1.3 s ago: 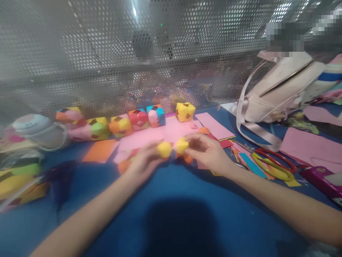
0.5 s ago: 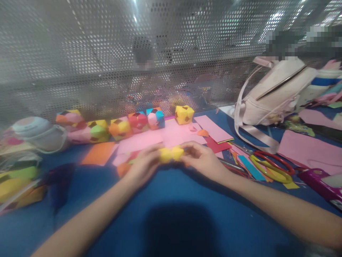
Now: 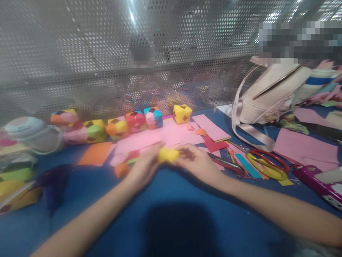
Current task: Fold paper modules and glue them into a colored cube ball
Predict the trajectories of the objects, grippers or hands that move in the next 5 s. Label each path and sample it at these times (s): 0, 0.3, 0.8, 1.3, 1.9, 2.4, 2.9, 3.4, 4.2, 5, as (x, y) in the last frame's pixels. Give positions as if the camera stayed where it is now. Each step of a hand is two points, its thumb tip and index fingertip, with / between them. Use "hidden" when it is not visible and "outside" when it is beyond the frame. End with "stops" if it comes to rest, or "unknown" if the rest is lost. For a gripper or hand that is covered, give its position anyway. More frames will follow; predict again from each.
yellow paper module cluster with pink and red parts: (164, 155) (163, 162) (164, 166) (165, 169) (161, 163) (163, 166) (163, 165) (162, 167) stops
yellow paper module: (173, 155) (169, 161) hidden hidden hidden hidden hidden hidden hidden hidden
orange folded paper module pair: (184, 160) (184, 160) (184, 160) (182, 157) (179, 153) (176, 156) (176, 160) (177, 163) (173, 162) (170, 167)
left hand: (163, 148)/(166, 144) (175, 164)/(169, 152) (172, 170)/(172, 160) (170, 175)/(171, 162) (166, 170)/(161, 150) (165, 173)/(164, 154) (165, 172)/(165, 153) (165, 172)/(167, 154) (165, 172)/(161, 150) (164, 168)/(163, 155)
right hand: (175, 162)/(175, 152) (172, 170)/(176, 166) (190, 151)/(183, 145) (186, 164)/(169, 157) (176, 161)/(174, 142) (175, 164)/(171, 144) (176, 168)/(169, 150) (177, 169)/(170, 153) (170, 171)/(166, 154) (169, 179)/(165, 156)

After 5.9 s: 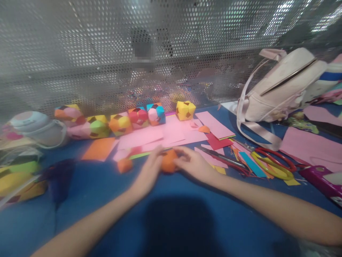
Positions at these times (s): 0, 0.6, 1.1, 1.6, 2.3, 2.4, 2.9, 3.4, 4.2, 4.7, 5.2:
yellow paper module cluster with pink and red parts: (166, 162) (164, 158) hidden hidden (163, 155) (164, 156) (165, 159) (165, 163) (162, 165) stops
orange paper module: (204, 129) (204, 129) (204, 129) (203, 129) (194, 177) stops
orange and green paper module: (125, 166) (125, 166) (125, 166) (125, 166) (125, 166) (125, 166) (125, 166) (125, 166) (124, 166) (146, 155) (175, 140)
flat yellow folded paper: (219, 170) (219, 170) (219, 170) (219, 170) (224, 171) (227, 173) (240, 182) stops
right hand: (173, 161)/(170, 151) (171, 156)/(169, 158) (184, 139)/(185, 145) (203, 132)/(201, 131) (215, 175)/(205, 171) (222, 175)/(213, 176) (178, 165)/(168, 144) (175, 173)/(163, 153) (129, 170)/(128, 165) (125, 176)/(120, 165) (172, 147)/(172, 139)

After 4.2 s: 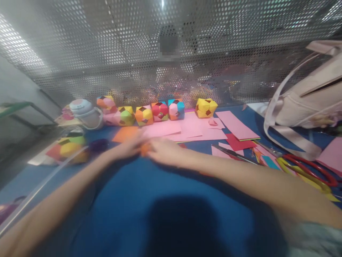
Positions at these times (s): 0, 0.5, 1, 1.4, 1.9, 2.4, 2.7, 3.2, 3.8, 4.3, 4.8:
yellow paper module cluster with pink and red parts: (180, 152) (178, 152) (178, 152) (185, 153) (180, 146) (172, 142) stops
orange paper module: (209, 169) (209, 169) (209, 169) (209, 169) (209, 169) (213, 172) (206, 165) (193, 153) (190, 152) (186, 152) (192, 159)
orange and green paper module: (145, 149) (166, 142) (196, 131) (200, 150) (213, 143) (214, 140) (215, 138) (201, 150) (201, 150) (202, 152) (200, 161)
left hand: (141, 149)/(151, 142) (143, 146)/(147, 139) (158, 156)/(159, 140) (187, 161)/(184, 143) (181, 162)/(187, 147) (208, 179)/(217, 178) (205, 164)/(210, 164) (193, 145)/(195, 142) (193, 148)/(195, 145) (184, 151)/(189, 149) (188, 160)/(194, 159)
right hand: (150, 152)/(149, 148) (146, 157)/(143, 148) (191, 137)/(192, 130) (195, 154)/(195, 149) (211, 149)/(205, 141) (213, 146)/(207, 139) (212, 144)/(207, 135) (202, 156)/(196, 145) (202, 157)/(197, 147) (202, 159)/(196, 149) (203, 167)/(193, 160)

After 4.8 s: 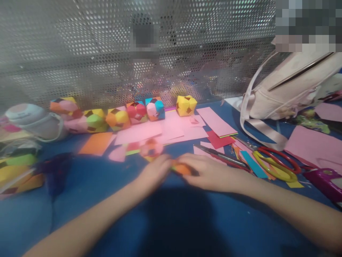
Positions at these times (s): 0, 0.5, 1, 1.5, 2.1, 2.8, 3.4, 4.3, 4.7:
yellow paper module cluster with pink and red parts: (151, 149) (151, 149) (151, 149) (151, 149) (151, 149) (151, 149) (157, 148) (165, 149) (162, 152)
orange paper module: (173, 167) (179, 175) (177, 173) (177, 170) (179, 171) (179, 172) (179, 153) (177, 146) (175, 142)
orange and green paper module: (182, 168) (193, 166) (190, 166) (187, 164) (186, 168) hidden hidden (178, 154) (175, 157)
left hand: (169, 168)/(175, 165) (178, 177)/(182, 171) (176, 178)/(179, 167) (176, 168)/(177, 164) (177, 169)/(179, 165) (147, 135)/(145, 132) (158, 159)/(160, 138) (170, 153)/(168, 140) (170, 152)/(164, 138)
right hand: (185, 175)/(174, 168) (196, 171)/(189, 168) (196, 170)/(189, 167) (194, 168)/(185, 163) (191, 172)/(180, 165) (187, 183)/(174, 162) (177, 160)/(175, 160) (170, 145)/(166, 143) (168, 147)/(164, 145)

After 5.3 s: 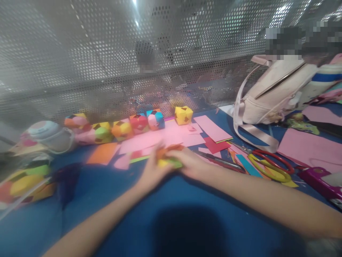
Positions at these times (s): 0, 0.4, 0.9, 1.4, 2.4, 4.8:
yellow paper module cluster with pink and red parts: (163, 161) (153, 160) (156, 158) (159, 159) (162, 166) (168, 168)
orange paper module: (174, 148) (164, 139) (183, 145) (181, 148) (175, 153) (173, 157)
orange and green paper module: (175, 163) (162, 154) (186, 155) (185, 159) hidden hidden
left hand: (173, 160)/(163, 142) (152, 146)/(157, 145) (151, 146)/(155, 140) (157, 147)/(160, 142) (160, 148)/(167, 148) (166, 154)/(165, 144)
right hand: (164, 155)/(163, 151) (159, 149)/(156, 142) (185, 138)/(180, 141) (184, 143)/(178, 142) (178, 162)/(174, 147) (175, 163)/(166, 152)

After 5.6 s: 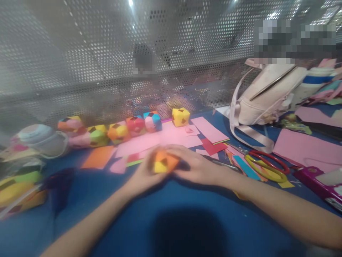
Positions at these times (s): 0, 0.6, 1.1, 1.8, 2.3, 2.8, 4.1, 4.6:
yellow paper module cluster with pink and red parts: (161, 164) (149, 163) (141, 162) stops
orange paper module: (171, 161) (172, 161) (189, 151) stops
flat yellow folded paper: (240, 196) (240, 196) (240, 196) (237, 195) (187, 189) (170, 172) (171, 182) (173, 175)
small pink folded paper: (189, 131) (189, 131) (189, 131) (189, 131) (189, 131) (191, 129) (184, 164) (180, 184)
right hand: (175, 172)/(164, 152) (176, 166)/(165, 153) (199, 153)/(192, 142) (234, 186)/(219, 183) (183, 180)/(176, 178) (188, 131)/(189, 132) (183, 161)/(183, 165) (178, 173)/(176, 176)

